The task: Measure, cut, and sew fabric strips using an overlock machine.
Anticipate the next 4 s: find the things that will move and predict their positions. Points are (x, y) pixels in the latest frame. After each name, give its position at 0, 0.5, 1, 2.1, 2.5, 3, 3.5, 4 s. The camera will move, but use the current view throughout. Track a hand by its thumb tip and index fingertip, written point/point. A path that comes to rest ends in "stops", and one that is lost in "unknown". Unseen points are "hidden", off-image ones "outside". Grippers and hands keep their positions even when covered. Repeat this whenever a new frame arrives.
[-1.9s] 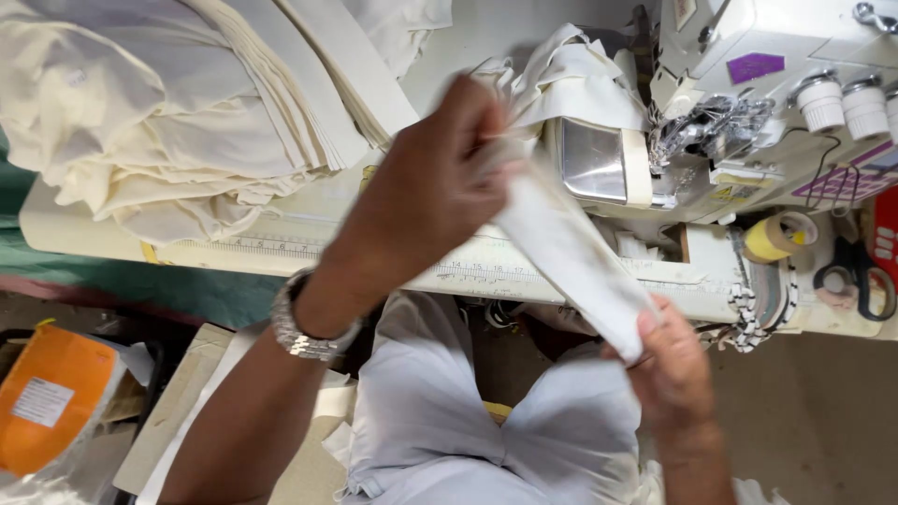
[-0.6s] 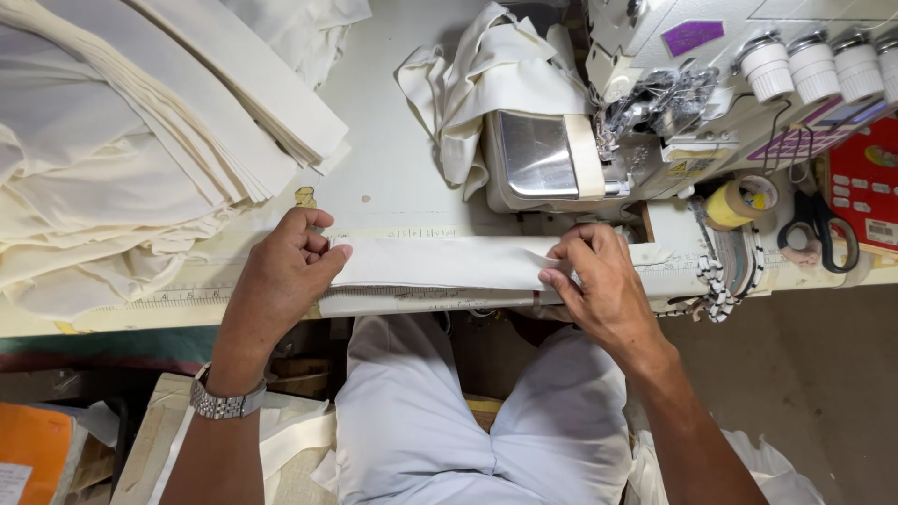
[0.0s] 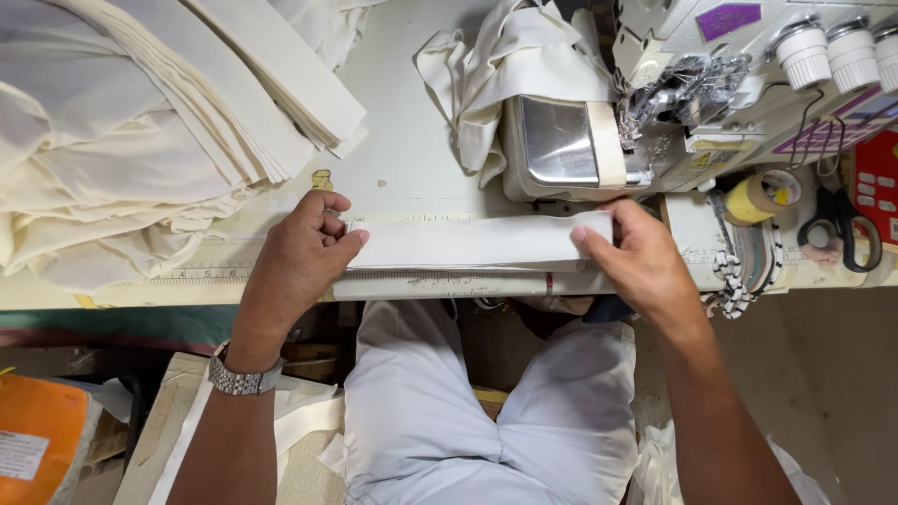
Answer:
thin stack of white fabric strips: (474, 243) (479, 250) (459, 248) (444, 238) stops
black-handled scissors: (836, 215) (836, 215) (836, 215) (836, 215) (836, 215) (841, 284) (565, 373) (546, 346)
left hand: (360, 241)/(347, 212) (357, 242)/(348, 212) (354, 234)/(341, 214) (341, 229)/(330, 215) (371, 240)/(373, 221) (502, 249)/(498, 238) (496, 254)/(501, 246) (497, 257)/(502, 248)
right hand: (581, 237)/(587, 229) (580, 249)/(591, 229) (562, 253)/(553, 237) (557, 257)/(545, 233) (835, 226)/(847, 221) (851, 302)/(861, 263) (593, 432)/(544, 397) (567, 398)/(532, 366)

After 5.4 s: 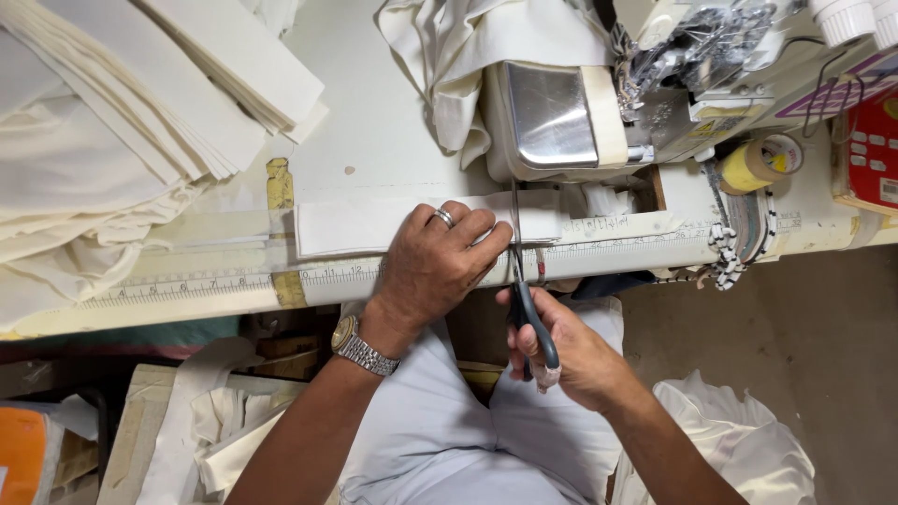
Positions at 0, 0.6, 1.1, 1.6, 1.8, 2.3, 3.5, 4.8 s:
thin stack of white fabric strips: (425, 223) (445, 231) (469, 215) (416, 237) (396, 237) (407, 227) (464, 243) (464, 243)
black-handled scissors: (523, 292) (527, 308) outside hidden hidden hidden outside outside
white fabric strip: hidden hidden hidden hidden hidden (439, 248) (631, 125) (561, 73)
left hand: (498, 231)/(496, 233) (492, 252)/(500, 238) (506, 247)/(502, 220) (300, 228)/(293, 224) (289, 225)/(285, 219) (398, 314)/(386, 298) (590, 128)/(607, 101) (327, 140)/(306, 112)
right hand: (520, 325)/(503, 309) (519, 347)/(495, 313) (897, 261)/outside (519, 233)/(509, 229) (495, 228)/(499, 218) (489, 231)/(492, 202) (680, 132)/(720, 126) (592, 243)/(591, 218)

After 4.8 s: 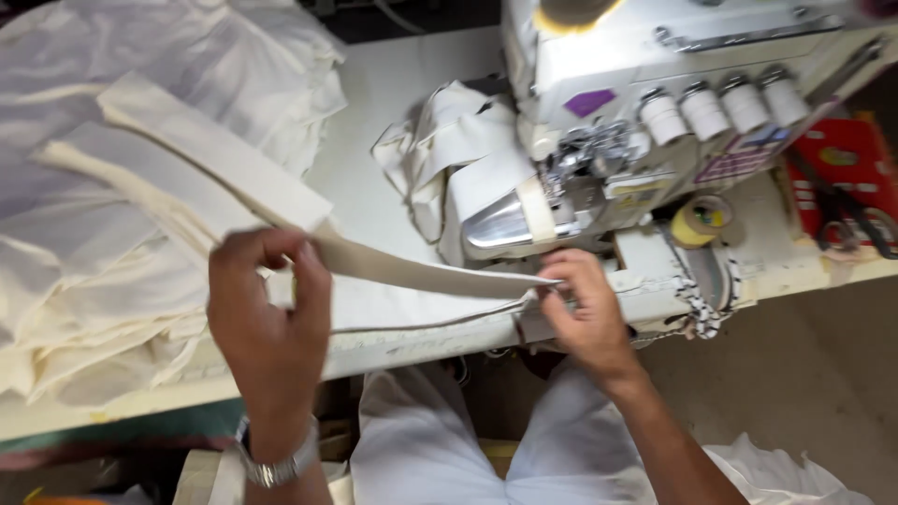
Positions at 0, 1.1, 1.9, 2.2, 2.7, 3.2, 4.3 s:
thin stack of white fabric strips: (414, 306) (414, 306) (374, 312) (378, 308) (442, 300) stops
white fabric strip: (421, 274) (502, 163) (475, 147) (475, 147) (475, 147) (475, 147) hidden
white fabric strip: hidden hidden hidden (406, 308) (502, 228) (550, 221) (489, 159)
left hand: (311, 254)/(297, 240) (496, 177)/(495, 161) (309, 313)/(305, 311) (372, 341)/(371, 336) (418, 186)/(435, 175) (538, 206)/(543, 197) (303, 273)/(284, 271)
right hand: (545, 298)/(538, 278) (602, 240)/(615, 236) (483, 296)/(488, 284) (481, 299)/(477, 270) (577, 234)/(585, 204) (594, 211)/(605, 190) (546, 284)/(543, 278)

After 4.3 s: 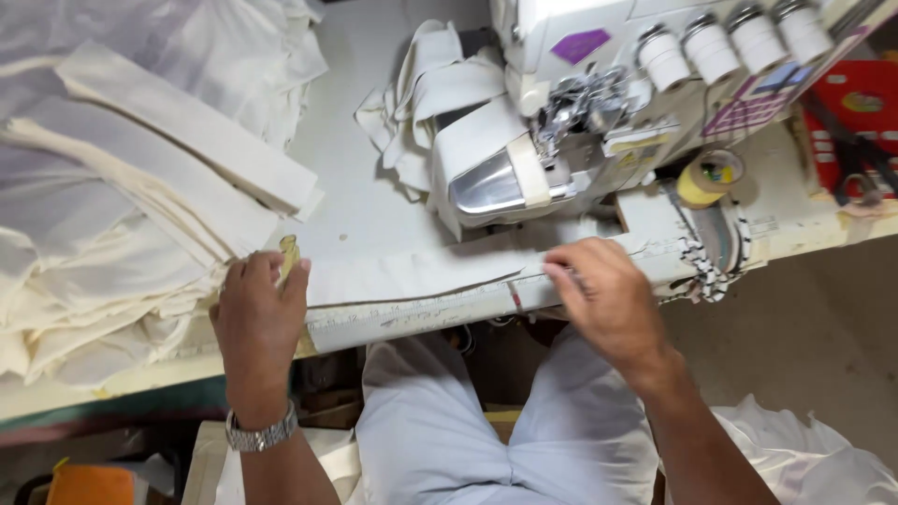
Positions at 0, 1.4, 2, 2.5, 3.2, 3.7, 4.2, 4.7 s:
thin stack of white fabric strips: (421, 275) (421, 275) (421, 275) (421, 275) (351, 296) (440, 280) stops
white fabric strip: hidden (500, 205) (552, 193) (481, 150) (481, 150) (481, 150) (481, 150) hidden
white fabric strip: hidden hidden hidden hidden (437, 289) (519, 209) (543, 193) (485, 153)
left hand: (301, 261)/(283, 260) (385, 178)/(393, 156) (529, 186)/(539, 179) (309, 275)/(291, 264) (411, 340)/(413, 341) (446, 184)/(461, 174) (513, 196)/(522, 185) (451, 182)/(453, 156)
right hand: (545, 266)/(543, 260) (583, 208)/(595, 183) (599, 179)/(612, 168) (561, 246)/(560, 241) (474, 280)/(466, 256) (574, 214)/(586, 185) (585, 176)/(604, 154) (583, 179)/(603, 182)

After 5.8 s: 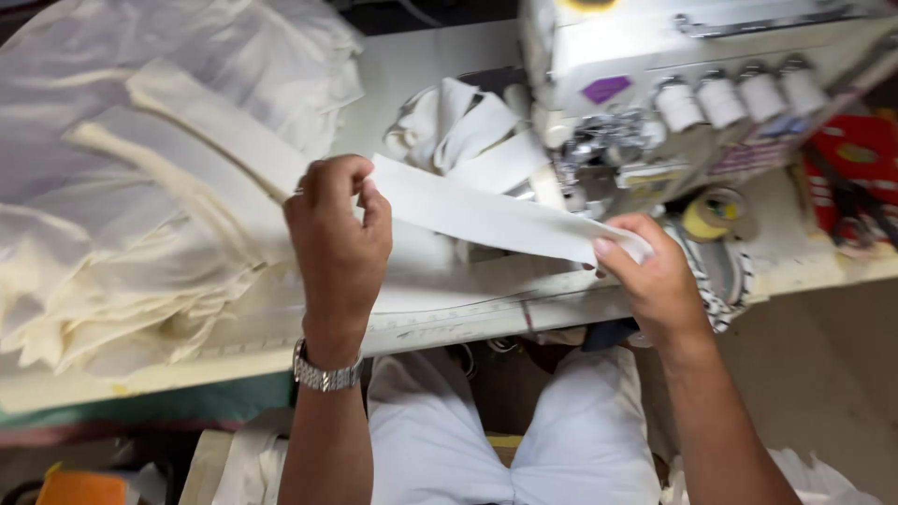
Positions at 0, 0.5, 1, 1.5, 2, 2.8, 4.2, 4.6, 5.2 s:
white fabric strip: (494, 217) (583, 210) (548, 166) (509, 181) (509, 181) hidden hidden hidden hidden
white fabric strip: hidden hidden hidden (411, 302) (500, 226) (598, 200) (489, 181) stops
thick stack of white fabric strips: (196, 180) (196, 180) (196, 180) (196, 180) (196, 180) (196, 180) (196, 180) (194, 175) (495, 354)
left hand: (366, 182)/(371, 165) (546, 215)/(556, 203) (514, 200)/(523, 177) (331, 299)/(323, 302) (367, 198)/(367, 170) (564, 207)/(563, 198) (102, 125)/(28, 132) (93, 106)/(19, 73) (485, 410)/(444, 333)
right hand: (597, 246)/(600, 232) (611, 211)/(621, 193) (617, 207)/(636, 204) (486, 293)/(494, 287) (605, 255)/(602, 242) (616, 205)/(634, 194) (567, 270)/(588, 283) (568, 273)/(584, 285) (515, 404)/(494, 338)

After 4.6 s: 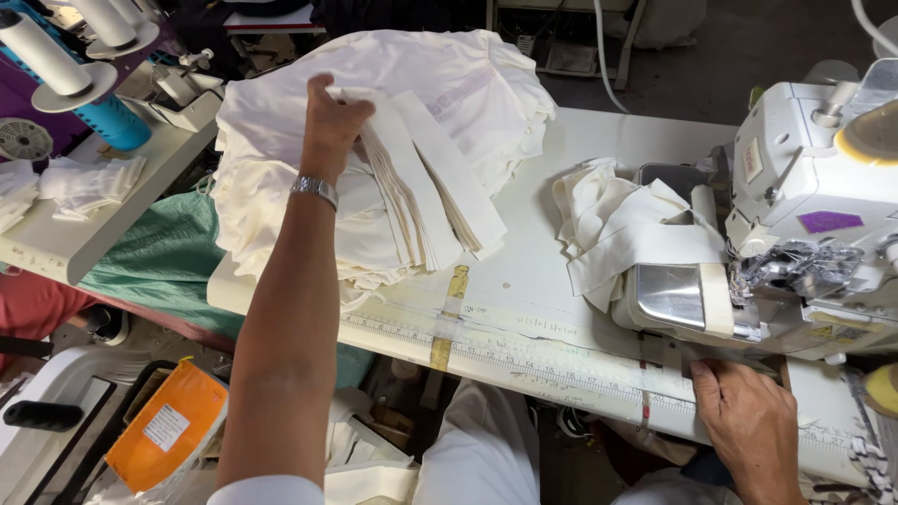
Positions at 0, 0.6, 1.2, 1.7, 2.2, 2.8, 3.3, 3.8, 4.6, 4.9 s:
thick stack of white fabric strips: (407, 175) (602, 415) (593, 465) (588, 495) (574, 494) (587, 488) (589, 487) (612, 479) (657, 478) (783, 463)
small bundle of white fabric strips: hidden hidden hidden (530, 440) (480, 414) (480, 414) (480, 414) (480, 414) (480, 414) hidden
left hand: (367, 111)/(333, 79) (597, 452)/(590, 363) (587, 450)/(591, 379) (514, 431)/(499, 389) (553, 466)/(558, 427) (574, 462)/(591, 419) (578, 444)/(593, 412) (608, 457)/(621, 427) (648, 469)/(663, 435) (704, 434)/(728, 411)
right hand: (698, 371)/(711, 392) (624, 463)/(615, 395) (618, 492)/(628, 447) (598, 484)/(592, 471) (586, 496)/(596, 459) (586, 501)/(611, 458) (601, 500)/(598, 491) (614, 485)/(622, 471) (642, 487)/(649, 472) outside/(685, 486)

